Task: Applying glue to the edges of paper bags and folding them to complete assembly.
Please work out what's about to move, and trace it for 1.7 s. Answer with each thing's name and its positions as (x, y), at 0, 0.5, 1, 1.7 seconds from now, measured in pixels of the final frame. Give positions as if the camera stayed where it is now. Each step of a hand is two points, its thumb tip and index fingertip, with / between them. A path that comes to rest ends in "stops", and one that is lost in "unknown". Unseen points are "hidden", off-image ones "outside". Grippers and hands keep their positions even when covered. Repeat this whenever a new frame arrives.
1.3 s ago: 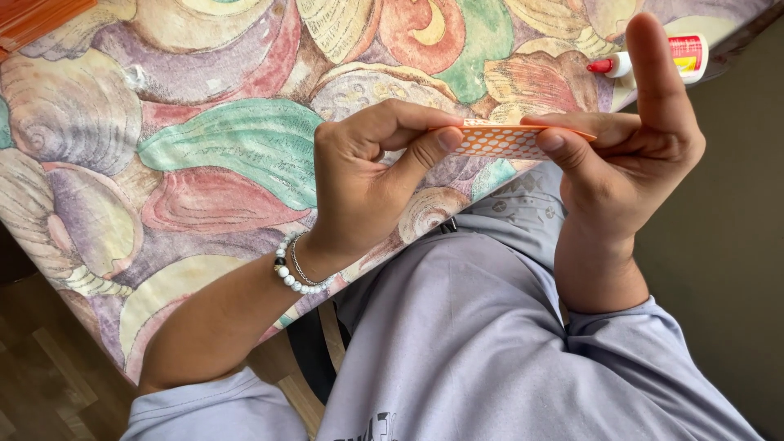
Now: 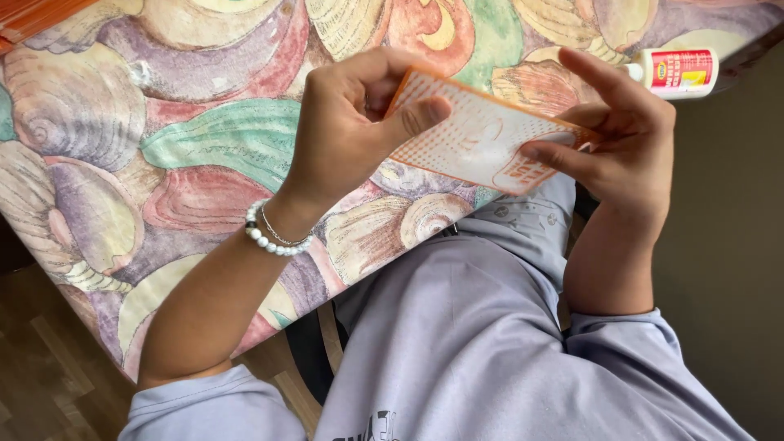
orange and white printed paper bag: (480, 134) (496, 119) stops
left hand: (447, 105)/(441, 85) (437, 91)/(428, 99) (419, 80)/(419, 83) (414, 76)/(418, 94)
right hand: (528, 154)/(570, 56) (588, 100)/(649, 43) (592, 94)/(675, 32) (582, 79)/(629, 28)

